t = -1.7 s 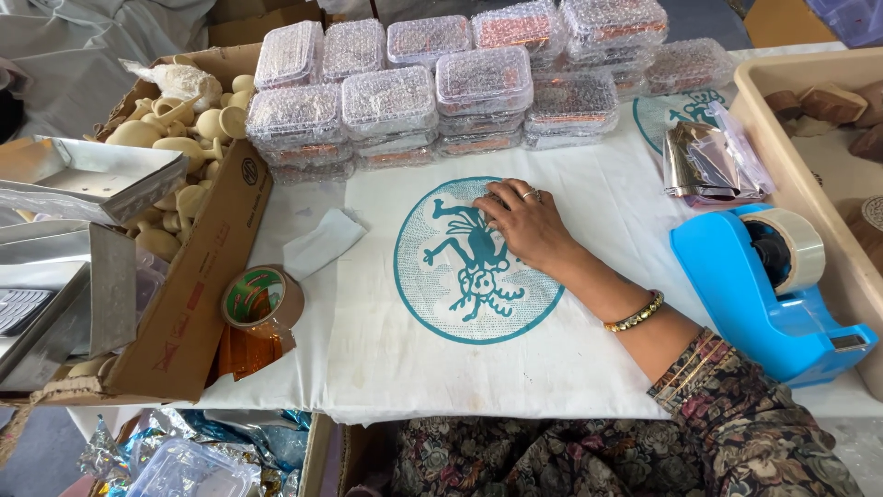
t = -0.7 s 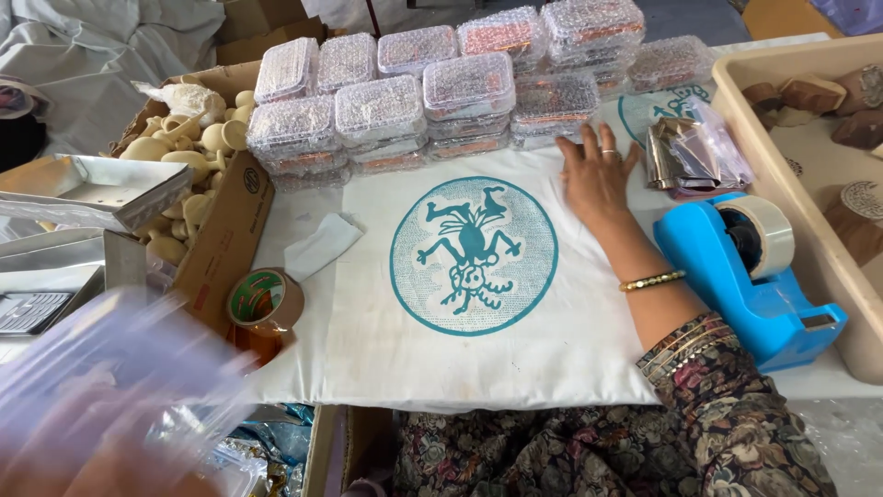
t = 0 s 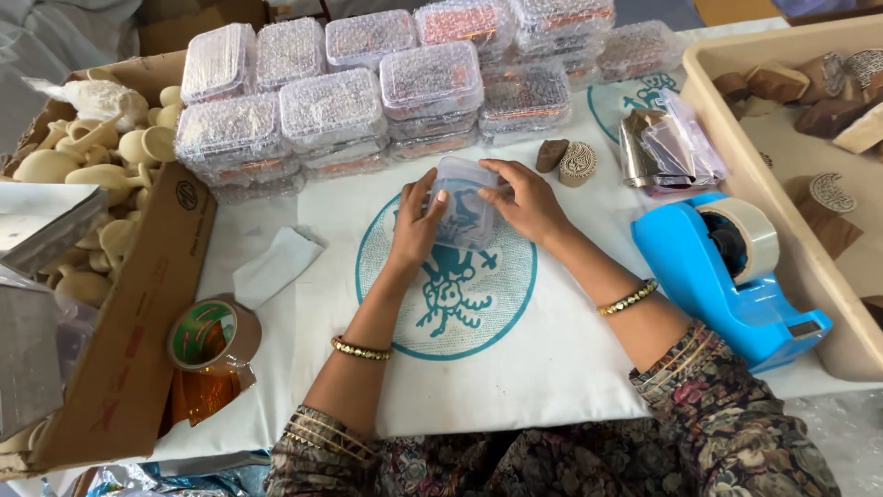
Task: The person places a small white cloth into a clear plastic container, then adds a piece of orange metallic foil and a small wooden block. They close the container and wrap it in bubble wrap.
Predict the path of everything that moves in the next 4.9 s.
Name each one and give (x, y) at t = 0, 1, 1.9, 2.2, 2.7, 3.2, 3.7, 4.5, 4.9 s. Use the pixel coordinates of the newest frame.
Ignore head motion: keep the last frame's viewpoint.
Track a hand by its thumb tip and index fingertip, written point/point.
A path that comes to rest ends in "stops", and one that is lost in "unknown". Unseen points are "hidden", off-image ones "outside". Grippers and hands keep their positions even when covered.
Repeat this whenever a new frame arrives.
clear plastic hinged container: (462, 203) (468, 203) (462, 203) (465, 203) (457, 211) (458, 211) (462, 209) (448, 235) (462, 230)
small white cloth: (276, 266) (276, 266) (276, 266) (276, 266) (310, 228) (347, 186) (516, 159) (452, 228) (466, 206)
left hand: (444, 194)/(436, 171) (462, 244)/(469, 166) (460, 249)/(438, 170) (459, 251)/(438, 164) (333, 258)/(303, 227) (341, 204)/(332, 185) (448, 246)/(415, 171) (464, 271)/(434, 173) (456, 274)/(423, 173)
right hand: (480, 194)/(480, 163) (471, 206)/(472, 158) (481, 195)/(490, 177) (489, 188)/(499, 172) (479, 193)/(482, 172) (469, 203)/(468, 173) (526, 167)/(518, 142) (472, 224)/(452, 213) (498, 207)/(471, 195)

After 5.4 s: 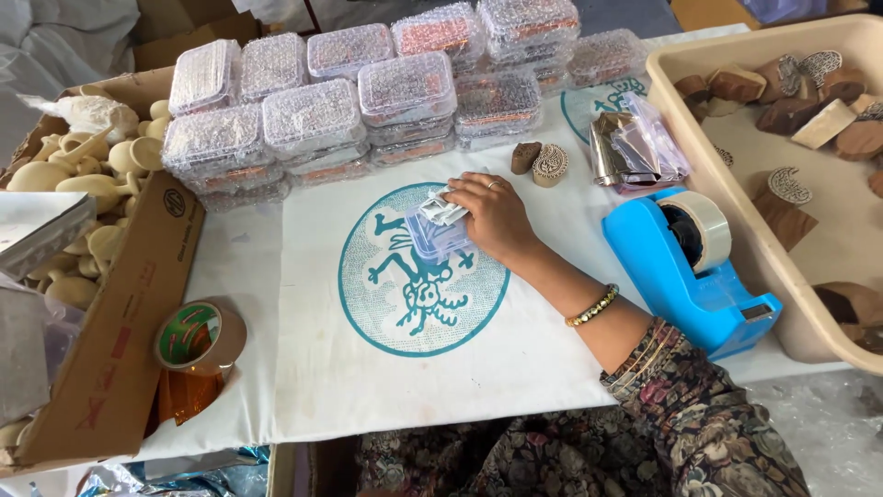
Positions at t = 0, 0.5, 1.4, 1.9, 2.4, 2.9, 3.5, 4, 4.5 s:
small white cloth: (441, 210) (432, 211) (430, 209) (430, 209) (422, 210) (426, 211) (426, 209) (431, 214) (431, 218)
right hand: (468, 208)/(445, 196) (461, 207)/(436, 197) (461, 206)/(438, 194) (460, 208)/(436, 195) (459, 210)/(434, 196) (457, 213)/(432, 199) (461, 212)/(437, 203) (459, 211)/(439, 204) (460, 227)/(443, 217)

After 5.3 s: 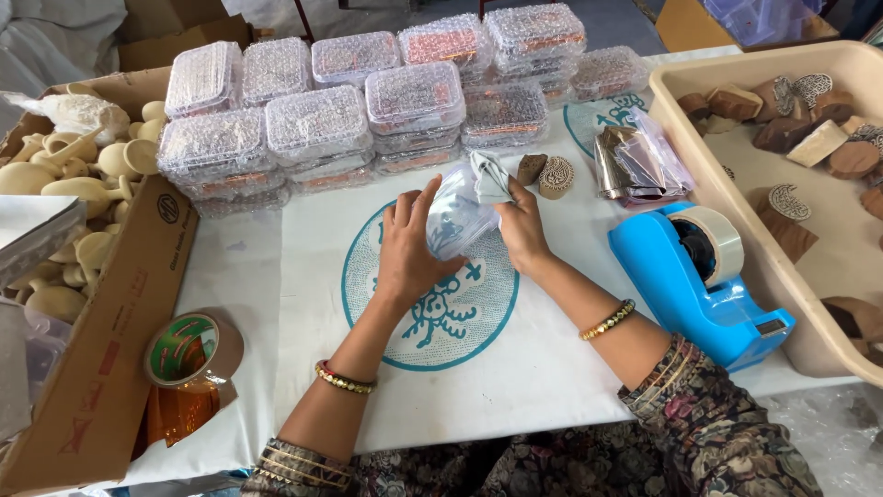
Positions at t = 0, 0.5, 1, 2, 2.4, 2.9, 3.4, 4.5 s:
clear plastic hinged container: (459, 217) (452, 213) (418, 194) (461, 229) (405, 202) (411, 218) (405, 198) hidden
small white cloth: (490, 177) (502, 182) (466, 199) (496, 183) (461, 213) (464, 211) (476, 204) (439, 236)
left hand: (464, 268)/(436, 177) (460, 228)/(427, 183) (408, 206)/(386, 174) (436, 231)/(426, 208) (390, 206)/(381, 190) (382, 206)/(359, 166) (385, 201)/(369, 189) (440, 260)/(436, 190)
right hand: (485, 196)/(479, 177) (490, 194)/(485, 161) (464, 218)/(469, 179) (492, 190)/(480, 168) (458, 226)/(453, 189) (463, 222)/(457, 189) (475, 220)/(473, 193) (451, 233)/(431, 193)

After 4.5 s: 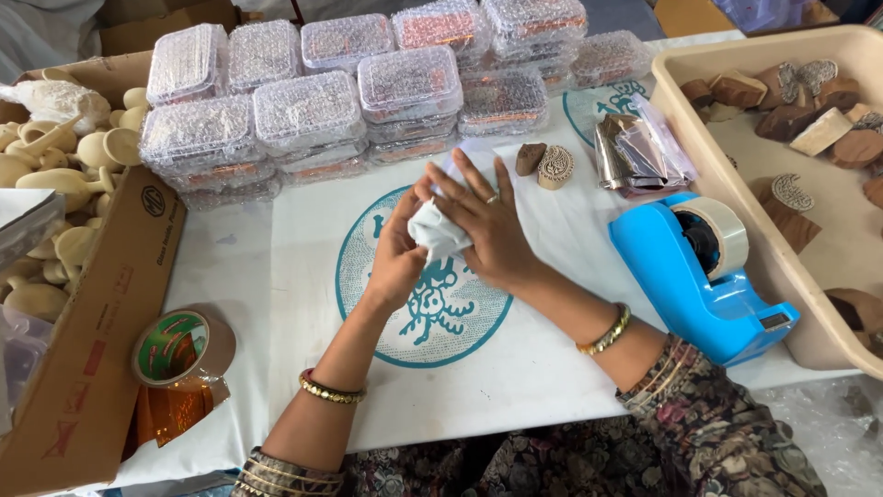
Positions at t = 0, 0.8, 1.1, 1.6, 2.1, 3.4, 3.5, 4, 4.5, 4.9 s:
clear plastic hinged container: hidden (410, 178) (434, 192) (495, 230) (436, 215) (434, 218) (430, 231) (462, 261) (465, 258) (470, 257)
small white cloth: (437, 228) (475, 211) (483, 208) (523, 165) (500, 175) (475, 197) (437, 224) (432, 200) (441, 194) (439, 192)
left hand: (438, 252)/(434, 180) (405, 209)/(374, 159) (431, 225)/(412, 185) (486, 284)/(465, 209) (434, 263)/(419, 189) (400, 198)/(412, 197) (399, 197)/(414, 198) (412, 203)/(439, 205) (437, 214)/(443, 187) (448, 227)/(444, 186)
right hand: (449, 225)/(429, 184) (473, 208)/(453, 180) (474, 212)/(452, 199) (507, 177)/(483, 150) (498, 175)/(485, 157) (490, 194)/(493, 165) (464, 220)/(461, 201) (457, 234)/(446, 214) (469, 214)/(452, 191) (463, 207)/(433, 185)

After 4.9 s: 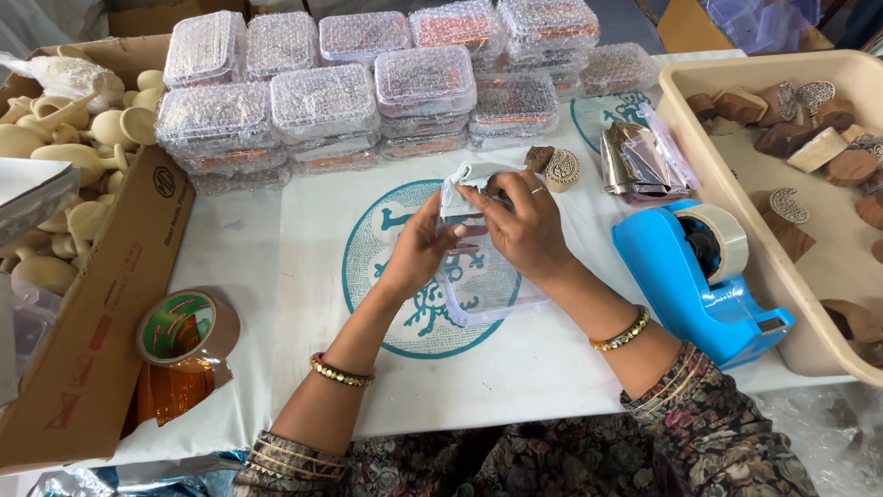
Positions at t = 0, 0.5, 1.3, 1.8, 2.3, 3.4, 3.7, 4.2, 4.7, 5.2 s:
clear plastic hinged container: (486, 260) (458, 237) (460, 235) (455, 251) (450, 246) (454, 245) (458, 245) (458, 250) (463, 247) (466, 246)
small white cloth: (462, 192) (465, 205) (435, 242) (426, 289) hidden hidden (464, 300) (457, 305) (450, 311) (443, 303)
left hand: (465, 228)/(463, 186) (430, 202)/(431, 166) (424, 202)/(447, 174) (443, 213)/(448, 200) (435, 207)/(438, 211) (446, 215)/(447, 214) (446, 214)/(446, 212) (451, 218)/(450, 217) stops
right hand: (484, 208)/(457, 184) (487, 226)/(471, 204) (469, 257)/(446, 239) (451, 289)/(423, 291) (477, 264)/(469, 258) (480, 264)/(484, 271) (491, 294)/(472, 293) (483, 255)/(479, 253) (455, 300)/(437, 304) (454, 280)/(447, 280)

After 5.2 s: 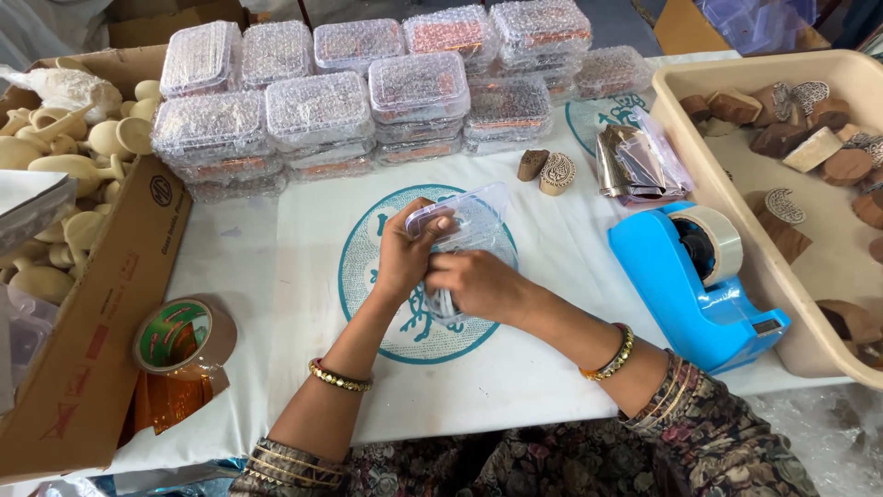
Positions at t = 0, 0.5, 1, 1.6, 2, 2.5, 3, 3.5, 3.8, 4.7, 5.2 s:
clear plastic hinged container: (464, 244) (460, 243) (433, 243) (431, 241) (429, 239) (395, 226) stops
small white cloth: (441, 301) (460, 298) (492, 203) (489, 228) (481, 227) (431, 264) (340, 269) stops
brown tape roll: (183, 337) (183, 337) (183, 337) (183, 337) (183, 337) (183, 337) (189, 323) (204, 315) (205, 303) (179, 315) (176, 320)
orange metallic foil: (167, 398) (167, 398) (167, 398) (167, 398) (167, 398) (167, 398) (167, 398) (157, 389) (153, 387) (204, 367) (191, 376)
left hand: (449, 218)/(449, 219) (445, 216)/(445, 215) (414, 204)/(390, 180) (412, 232)/(397, 176) (363, 229)/(347, 154) (172, 350)/(150, 314) (176, 356)/(173, 319) (160, 443)/(135, 401) (187, 431)/(157, 394) (188, 388)/(185, 378) (179, 389)/(176, 373)
right hand: (453, 278)/(446, 278) (485, 279)/(475, 276) (490, 208)/(492, 199) (505, 247)/(482, 214) (466, 245)/(473, 182) (463, 226)/(462, 206) (280, 402)/(260, 406) (216, 362)/(205, 329) (212, 349)/(222, 320) (198, 349)/(188, 310) (226, 371)/(219, 363)

